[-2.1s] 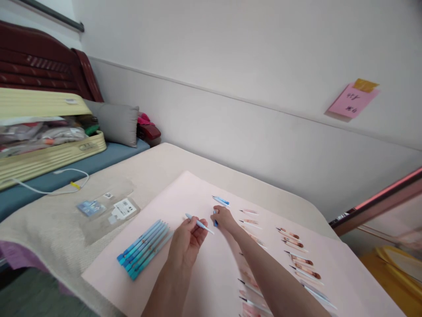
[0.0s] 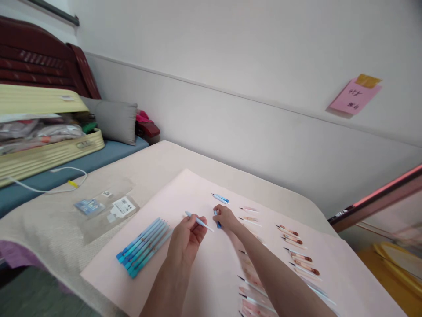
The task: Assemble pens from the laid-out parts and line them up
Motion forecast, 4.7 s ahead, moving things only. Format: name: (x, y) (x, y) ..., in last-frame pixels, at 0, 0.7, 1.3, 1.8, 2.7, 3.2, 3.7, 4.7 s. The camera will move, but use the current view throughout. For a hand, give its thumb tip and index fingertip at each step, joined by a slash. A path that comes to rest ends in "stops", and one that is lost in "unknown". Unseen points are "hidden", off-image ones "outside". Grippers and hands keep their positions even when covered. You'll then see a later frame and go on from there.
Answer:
light blue pen front barrel with refill: (196, 219) (215, 231) (231, 240) (245, 248) (248, 247) (246, 255) (245, 252) (244, 251)
blue patterned pen rear barrel: (218, 220) (250, 267) (251, 279) (258, 278) (263, 275) (261, 285) (260, 275) hidden
left hand: (196, 215)/(196, 216) (215, 227)/(215, 229) (234, 234)/(232, 237) (249, 245)/(246, 246) (252, 249)/(251, 245) (251, 248)/(250, 250) (249, 248)/(246, 251) (249, 249)/(249, 248)
right hand: (216, 219)/(214, 212) (252, 259)/(248, 245) (255, 276)/(246, 262) (260, 276)/(256, 269) (260, 266)/(258, 279) (257, 265)/(245, 272) (259, 269)/(254, 280) (256, 264)/(251, 279)

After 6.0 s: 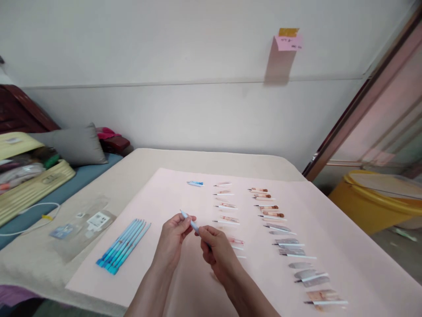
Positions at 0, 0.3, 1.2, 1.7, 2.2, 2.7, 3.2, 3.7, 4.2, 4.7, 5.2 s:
light blue pen front barrel with refill: (189, 220) (189, 221) (190, 221) (189, 224) (189, 222) (188, 223) (188, 222) (188, 225) (183, 223) (177, 219) (180, 210)
blue patterned pen rear barrel: hidden hidden (203, 241) (203, 242) (203, 242) (203, 242) (203, 243) (202, 242) (201, 242) (193, 232) (193, 230)
left hand: (191, 218)/(194, 220) (182, 213)/(183, 214) (180, 211)/(183, 212) (182, 212)/(182, 213) (183, 213)/(184, 210) (182, 213)/(180, 213) (182, 214)/(183, 211) (180, 213)/(181, 210) (175, 212)/(175, 210) (169, 210)/(168, 208) (184, 212)/(185, 206)
right hand: (200, 227)/(198, 235) (199, 228)/(198, 237) (201, 227)/(198, 239) (203, 224)/(197, 238) (203, 226)/(195, 238) (196, 234)/(195, 239) (200, 232)/(201, 238) (195, 235)/(196, 237) (205, 225)/(199, 236) (199, 228)/(196, 235) (199, 230)/(195, 235)

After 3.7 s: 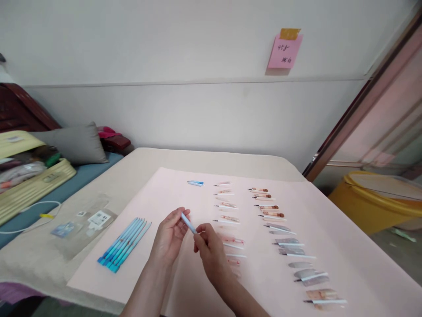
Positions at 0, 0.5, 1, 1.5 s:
light blue pen front barrel with refill: (189, 224) (184, 222) (178, 218) (181, 209)
blue patterned pen rear barrel: (203, 241) (201, 241) (194, 231) (194, 229)
left hand: (181, 212)/(182, 209) (176, 211)/(176, 209) (170, 209)/(169, 207) (185, 211)/(186, 205)
right hand: (196, 234)/(197, 235) (206, 224)/(199, 234) (200, 227)/(197, 234) (199, 229)/(196, 234)

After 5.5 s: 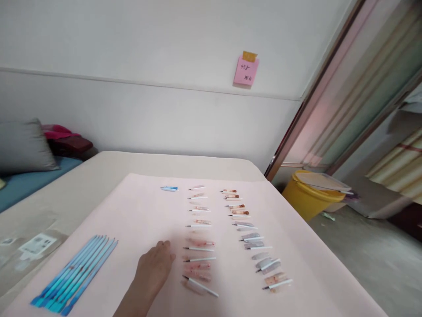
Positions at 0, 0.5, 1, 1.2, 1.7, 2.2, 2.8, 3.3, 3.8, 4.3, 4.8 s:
light blue pen front barrel: (168, 190) (168, 190) (168, 190) (168, 190) (165, 190) (164, 193) (158, 206) (153, 221) (143, 229) (133, 224) (128, 224)
blue patterned pen rear barrel: (171, 188) (171, 188) (171, 188) (171, 188) (166, 188) (164, 190) (155, 204) (146, 213) (137, 213) stops
thin white pen refill: hidden hidden hidden hidden hidden hidden hidden (152, 217) (151, 216) (155, 218) (146, 228)
left hand: (170, 252)/(169, 250) (171, 251)/(171, 246) (168, 250)/(169, 246) (168, 247)/(170, 242) (166, 243)/(168, 239) (164, 243)/(168, 237) (157, 224)/(157, 219) (135, 226)/(138, 230) (149, 226)/(148, 226) (136, 220)/(135, 220) (130, 220)/(128, 219)

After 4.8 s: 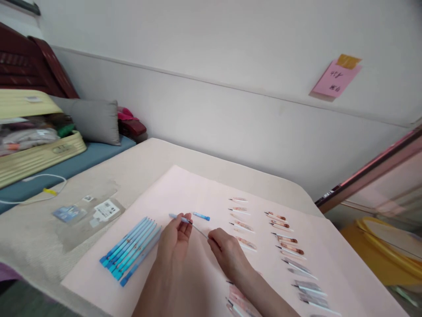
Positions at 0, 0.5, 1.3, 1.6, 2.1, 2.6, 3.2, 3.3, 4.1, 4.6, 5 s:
light blue pen front barrel: (181, 218) (181, 216) (189, 220) (182, 216) (188, 218) (192, 211) (197, 216) (197, 215) (172, 209) (167, 206) (165, 207)
thin white pen refill: (200, 231) (201, 231) (201, 232) (197, 232) (200, 230) (205, 227) (209, 225) (208, 226) (186, 213) (182, 209) (180, 210)
left hand: (182, 215)/(181, 214) (184, 213)/(182, 212) (192, 217)/(192, 216) (188, 213)/(186, 213) (194, 214)/(191, 218) (196, 211)/(196, 209) (206, 218)/(207, 219) (206, 218)/(207, 220) (180, 210)/(179, 210) (174, 206)/(172, 206) (173, 207)/(171, 207)
right hand: (213, 238)/(210, 244) (213, 238)/(211, 244) (206, 231)/(204, 240) (207, 235)/(204, 242) (204, 230)/(202, 237) (213, 231)/(210, 240) (212, 225)/(213, 229) (211, 227)/(212, 227) (216, 199)/(213, 204) (208, 186)/(207, 187) (200, 207)/(198, 208)

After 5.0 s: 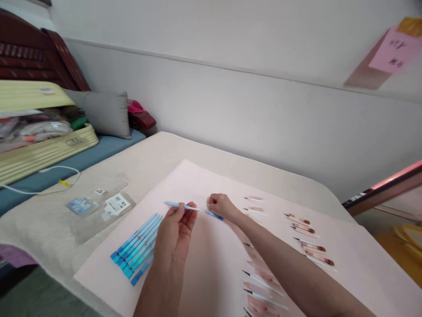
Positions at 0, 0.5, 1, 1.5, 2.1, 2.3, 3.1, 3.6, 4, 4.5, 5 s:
light blue pen front barrel: (177, 205) (176, 205) (176, 205) (176, 206) (175, 205) (175, 205) (210, 216) (233, 234) (250, 241) (257, 249) (262, 249)
blue patterned pen rear barrel: (215, 215) (215, 215) (215, 215) (215, 215) (209, 214) (210, 213) (258, 261) (265, 278) (270, 278) (274, 284) (281, 296)
thin white pen refill: (193, 209) (192, 208) (192, 209) (192, 209) (191, 208) (191, 209) (225, 230) (251, 257) (264, 262) hidden hidden
left hand: (185, 205)/(183, 205) (183, 205)/(181, 205) (183, 205)/(182, 205) (182, 205)/(182, 204) (183, 205)/(180, 205) (182, 205)/(180, 205) (219, 220)/(217, 220) (246, 242)/(240, 240) (264, 252)/(253, 244) (271, 260)/(262, 253) (279, 270)/(274, 259)
right hand: (213, 205)/(211, 206) (208, 205)/(205, 208) (206, 210)/(203, 210) (202, 212)/(201, 209) (215, 217)/(205, 207) (212, 215)/(204, 211) (258, 253)/(250, 239) (271, 282)/(258, 263) (275, 279)/(267, 266) (273, 278)/(272, 276) (272, 270)/(275, 293)

